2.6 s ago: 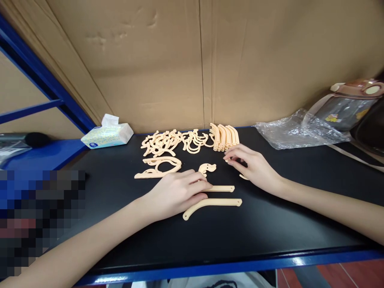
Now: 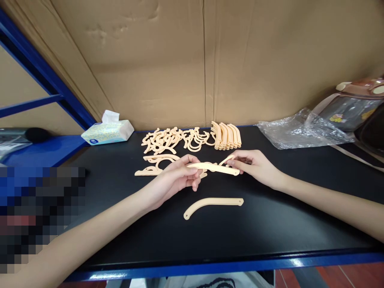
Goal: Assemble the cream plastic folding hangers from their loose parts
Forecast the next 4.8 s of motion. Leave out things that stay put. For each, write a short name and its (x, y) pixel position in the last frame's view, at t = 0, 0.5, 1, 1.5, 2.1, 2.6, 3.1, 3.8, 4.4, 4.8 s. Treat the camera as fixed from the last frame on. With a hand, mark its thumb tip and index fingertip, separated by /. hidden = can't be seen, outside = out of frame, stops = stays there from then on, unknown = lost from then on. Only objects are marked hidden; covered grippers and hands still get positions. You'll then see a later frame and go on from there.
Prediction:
curved cream plastic hanger arm: (213, 167) (222, 183) (211, 193) (196, 196) (181, 197) (174, 179) (187, 183) (199, 180) (200, 181) (201, 183)
left hand: (201, 169)/(196, 168) (207, 175)/(211, 174) (204, 168)/(197, 178) (201, 157)/(194, 171) (207, 170)/(213, 181) (207, 184)/(195, 194) (202, 186)/(201, 192) (215, 190)/(221, 181) (215, 192)/(225, 175) (215, 194)/(227, 180)
right hand: (227, 162)/(228, 169) (227, 162)/(228, 169) (229, 159)/(229, 166) (228, 160)/(229, 168) (228, 163)/(228, 171) (227, 165)/(229, 172) (224, 164)/(228, 161) (223, 167)/(218, 153) (224, 167)/(218, 154) (222, 171)/(216, 158)

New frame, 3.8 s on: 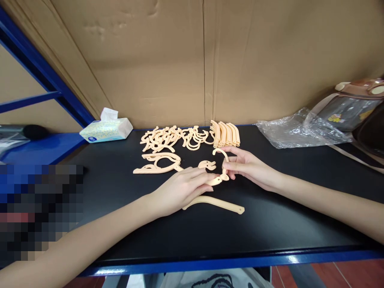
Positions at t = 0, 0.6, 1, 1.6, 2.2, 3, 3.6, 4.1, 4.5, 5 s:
cream plastic hanger hook: (226, 158) (226, 158) (225, 161) (225, 165) (228, 157) (209, 156) (210, 162) stops
curved cream plastic hanger arm: (197, 179) (198, 180) (199, 182) (201, 184) (192, 185) (181, 195) (179, 199) (178, 198) (178, 200) (178, 201)
curved cream plastic hanger arm: (214, 201) (214, 201) (214, 201) (214, 201) (214, 201) (218, 192) (223, 191) (236, 203) (235, 194) (233, 189)
left hand: (213, 188)/(219, 180) (213, 191)/(223, 174) (213, 193)/(225, 179) (215, 194)/(223, 188) (208, 188)/(216, 176) (209, 184)/(207, 178) (209, 178)/(203, 186) (207, 176)/(205, 182) (208, 178)/(205, 184) (208, 180)/(204, 187)
right hand: (221, 166)/(216, 152) (222, 166)/(217, 153) (220, 170)/(215, 157) (218, 176)/(214, 161) (220, 169)/(221, 152) (221, 195)/(206, 195) (224, 187)/(215, 194) (224, 233)/(216, 202) (223, 201)/(222, 198) (221, 198)/(217, 193)

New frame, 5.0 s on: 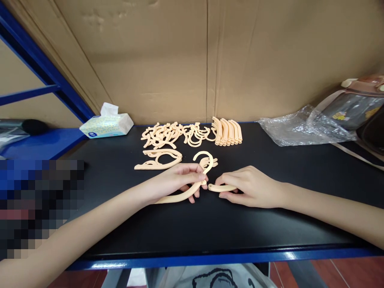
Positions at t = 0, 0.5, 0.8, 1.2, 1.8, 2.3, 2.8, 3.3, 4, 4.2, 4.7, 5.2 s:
cream plastic hanger hook: (211, 159) (213, 163) (214, 165) (213, 164) (214, 165) (214, 168) (214, 169) stops
curved cream plastic hanger arm: (179, 198) (179, 197) (178, 197) (177, 198) (176, 199) (175, 203) stops
curved cream plastic hanger arm: (235, 186) (233, 184) (233, 177) (231, 187) stops
left hand: (209, 177)/(206, 184) (212, 178)/(209, 183) (211, 178)/(214, 183) (210, 177)/(213, 179) (210, 178)/(215, 179) (211, 179)/(213, 185) (211, 181)/(212, 187) (211, 186)/(214, 187) stops
right hand: (222, 195)/(218, 190) (222, 191)/(217, 188) (223, 187)/(216, 184) (223, 196)/(210, 185) (223, 192)/(213, 186) (222, 190)/(210, 184) (222, 191)/(215, 186) (222, 191)/(214, 188) (222, 191)/(213, 187) (223, 191)/(214, 188) (222, 192)/(216, 189) (223, 192)/(217, 190)

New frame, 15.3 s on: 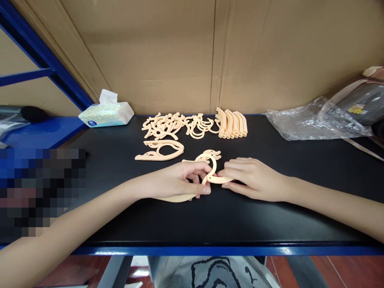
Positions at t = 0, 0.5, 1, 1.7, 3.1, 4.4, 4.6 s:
left hand: (214, 191)/(215, 186) (214, 191)/(215, 184) (215, 189)/(214, 184) (214, 189)/(215, 184) (213, 185)/(217, 183) (213, 179)/(215, 182) (211, 181)/(215, 181)

